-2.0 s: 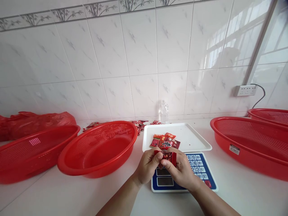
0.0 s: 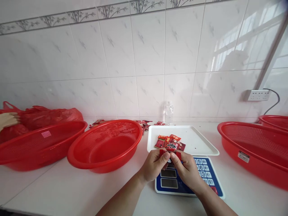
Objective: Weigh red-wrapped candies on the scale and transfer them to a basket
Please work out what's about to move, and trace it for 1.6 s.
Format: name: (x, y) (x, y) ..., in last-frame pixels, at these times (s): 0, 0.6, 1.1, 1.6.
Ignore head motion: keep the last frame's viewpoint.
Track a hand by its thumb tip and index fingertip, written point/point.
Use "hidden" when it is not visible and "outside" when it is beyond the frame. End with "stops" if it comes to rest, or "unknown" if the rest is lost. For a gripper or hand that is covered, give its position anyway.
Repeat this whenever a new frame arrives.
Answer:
left hand: (169, 153)/(167, 164) (171, 158)/(167, 169) (173, 161)/(176, 168) (172, 158)/(175, 166)
right hand: (170, 154)/(169, 167) (172, 160)/(178, 171) (173, 160)/(177, 172) (172, 159)/(176, 171)

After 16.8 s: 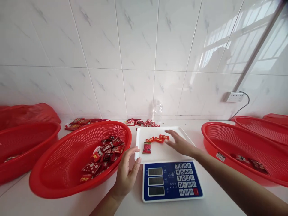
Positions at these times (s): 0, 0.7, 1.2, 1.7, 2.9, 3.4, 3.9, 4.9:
bunch of small red and yellow candies: (153, 142) (149, 143) (179, 135) hidden hidden hidden hidden hidden
handful of red-wrapped candies: hidden hidden hidden hidden (114, 156) (111, 140) (147, 135) (167, 155)
left hand: (138, 159)/(137, 149) (140, 162)/(141, 152) (139, 160)/(139, 152) (140, 157)/(139, 149) (113, 168)/(115, 151) (118, 141)/(118, 137) (150, 146)/(153, 133) (154, 150)/(153, 140)
right hand: (165, 140)/(165, 131) (145, 146)/(146, 143) (173, 131)/(175, 133) (229, 127)/(234, 128) unknown

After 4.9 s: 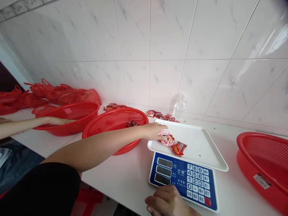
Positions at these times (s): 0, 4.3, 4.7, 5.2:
bunch of red and gold candy packets: hidden (171, 139) (174, 139) (177, 137)
left hand: (165, 140)/(167, 131) (147, 119)/(148, 119) (183, 155)/(179, 133) (184, 144)/(184, 137)
right hand: (149, 208)/(146, 204) (152, 194)/(149, 193) (152, 194)/(149, 192) (150, 194)/(148, 190)

